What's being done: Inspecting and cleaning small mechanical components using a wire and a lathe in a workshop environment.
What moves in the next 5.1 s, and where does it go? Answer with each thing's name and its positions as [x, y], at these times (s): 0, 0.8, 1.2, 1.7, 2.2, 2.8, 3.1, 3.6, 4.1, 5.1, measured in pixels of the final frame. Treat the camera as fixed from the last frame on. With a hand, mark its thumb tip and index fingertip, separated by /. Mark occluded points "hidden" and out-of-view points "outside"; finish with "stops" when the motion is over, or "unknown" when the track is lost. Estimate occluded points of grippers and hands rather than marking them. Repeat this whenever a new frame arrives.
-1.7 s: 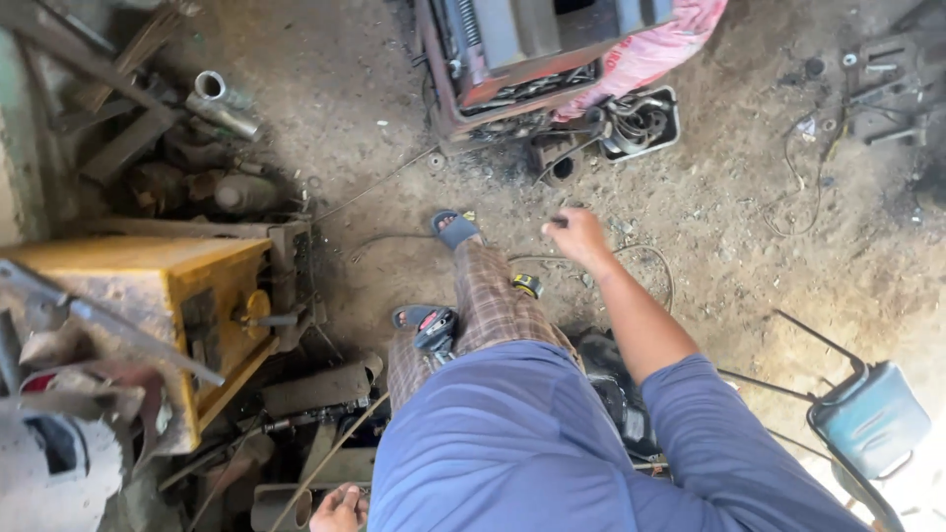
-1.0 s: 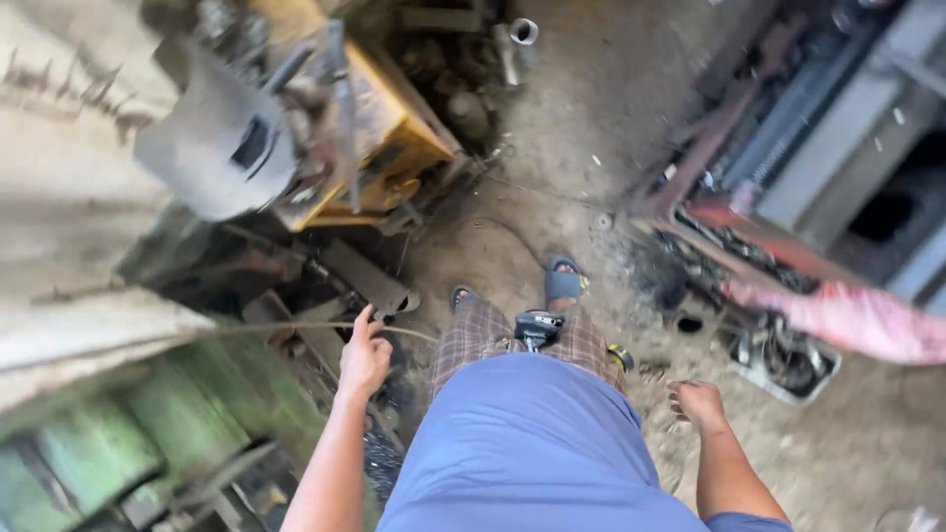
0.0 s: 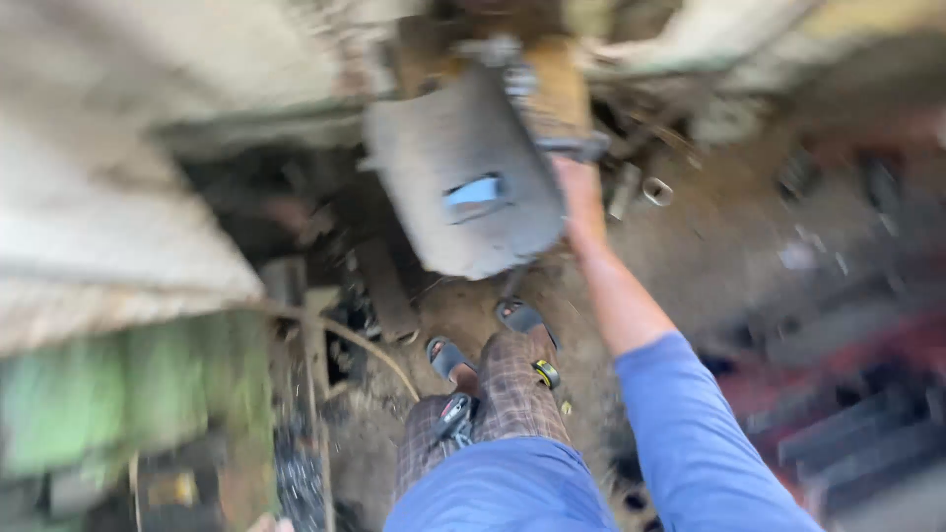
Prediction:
right hand: [529, 176]/[521, 153] [410, 357]/[382, 354] unknown

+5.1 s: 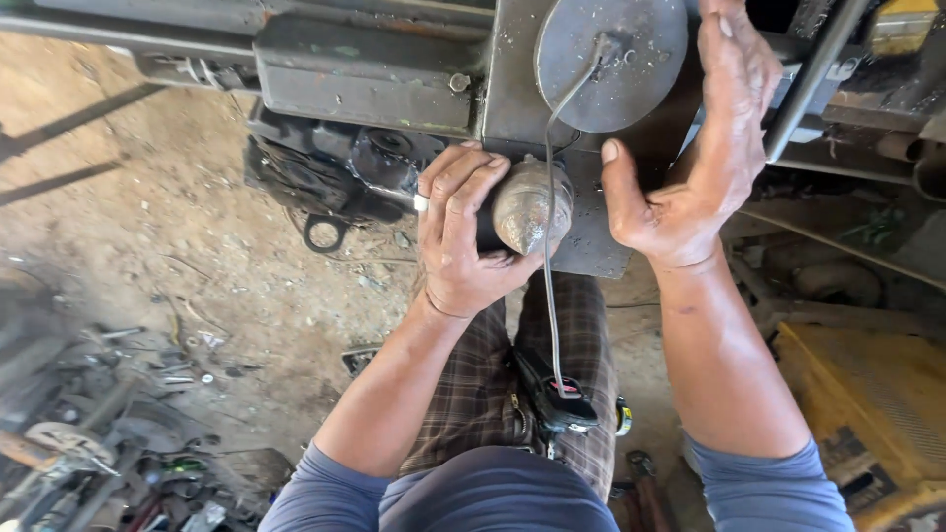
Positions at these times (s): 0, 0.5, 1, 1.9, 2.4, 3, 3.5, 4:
conical pointed metal piece: [532, 207] [530, 212] [527, 211] [527, 210] [528, 209] [536, 210] [560, 222] [530, 224]
left hand: [554, 218]/[500, 165] [568, 219]/[503, 169] [562, 220]/[500, 167] [559, 218]/[504, 167] [554, 218]/[505, 167] [570, 217]/[510, 167] [610, 241]/[547, 179] [571, 236]/[522, 192]
right hand: [616, 137]/[723, 30] [600, 132]/[662, 39] [601, 134]/[666, 41] [569, 150]/[668, 43] [572, 150]/[670, 43] [602, 138]/[687, 43] [759, 203]/[841, 166] [600, 290]/[618, 275]

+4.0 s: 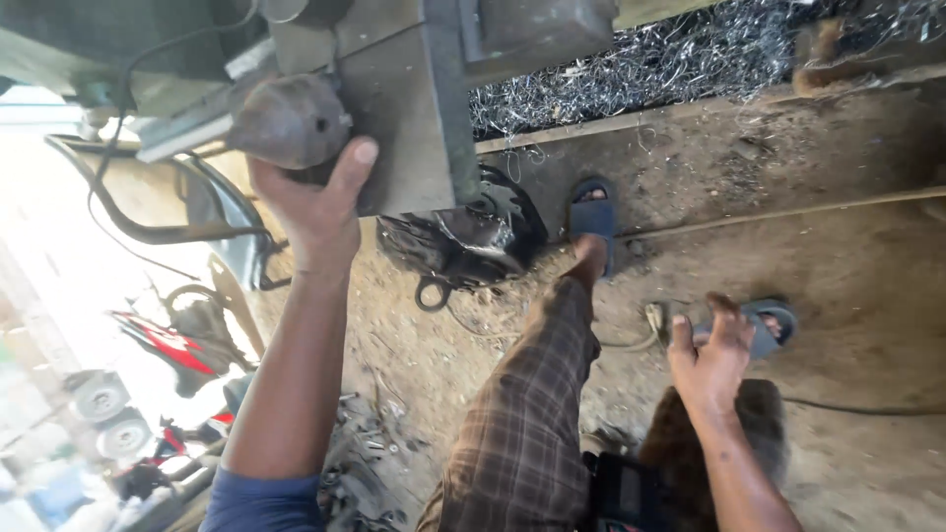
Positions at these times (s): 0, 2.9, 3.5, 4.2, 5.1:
right hand: [684, 321]/[709, 297] outside unknown

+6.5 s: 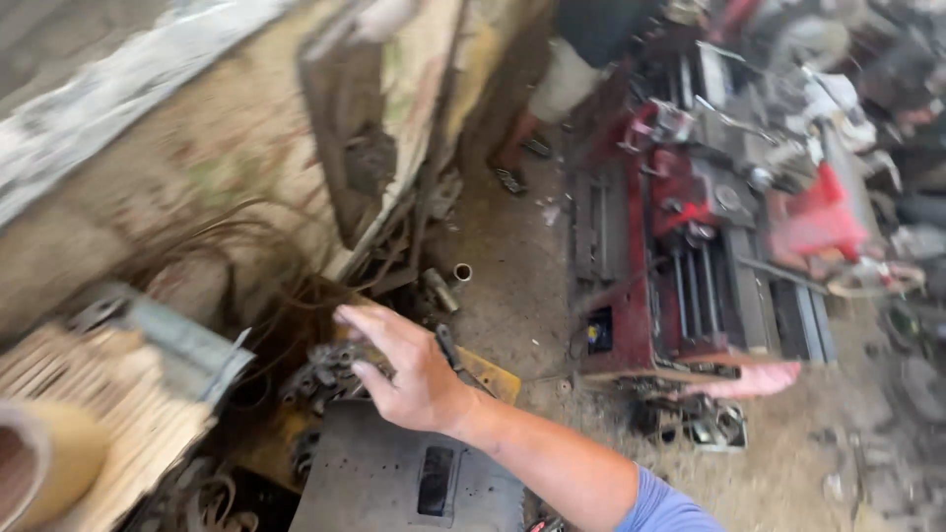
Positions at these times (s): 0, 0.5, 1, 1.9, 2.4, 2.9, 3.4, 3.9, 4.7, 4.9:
thin small metal rod tool: hidden [609, 436] [694, 478] hidden hidden hidden hidden hidden hidden hidden
right hand: [353, 360]/[338, 311] [603, 437]/[594, 426] [693, 458]/[704, 479] [879, 473]/[807, 448] outside/[877, 329] [823, 395]/[841, 351] outside outside outside outside

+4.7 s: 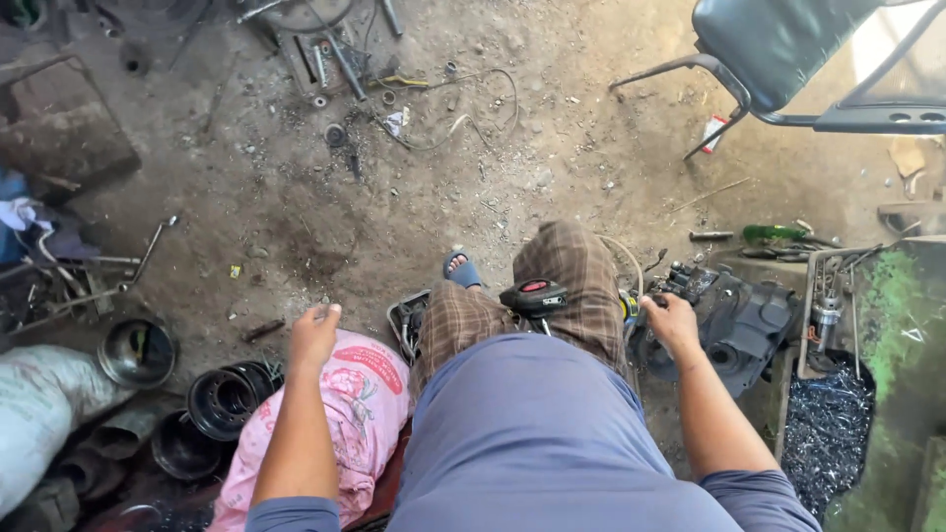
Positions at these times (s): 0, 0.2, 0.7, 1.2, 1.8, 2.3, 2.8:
left hand: [341, 309]/[328, 312] [347, 266]/[334, 272] [415, 82]/[394, 99] [419, 33]/[399, 54] outside [609, 12]/[611, 50] [716, 7]/[722, 24]
right hand: [639, 297]/[649, 300] [627, 299]/[634, 307] [720, 81]/[721, 88] outside outside outside outside

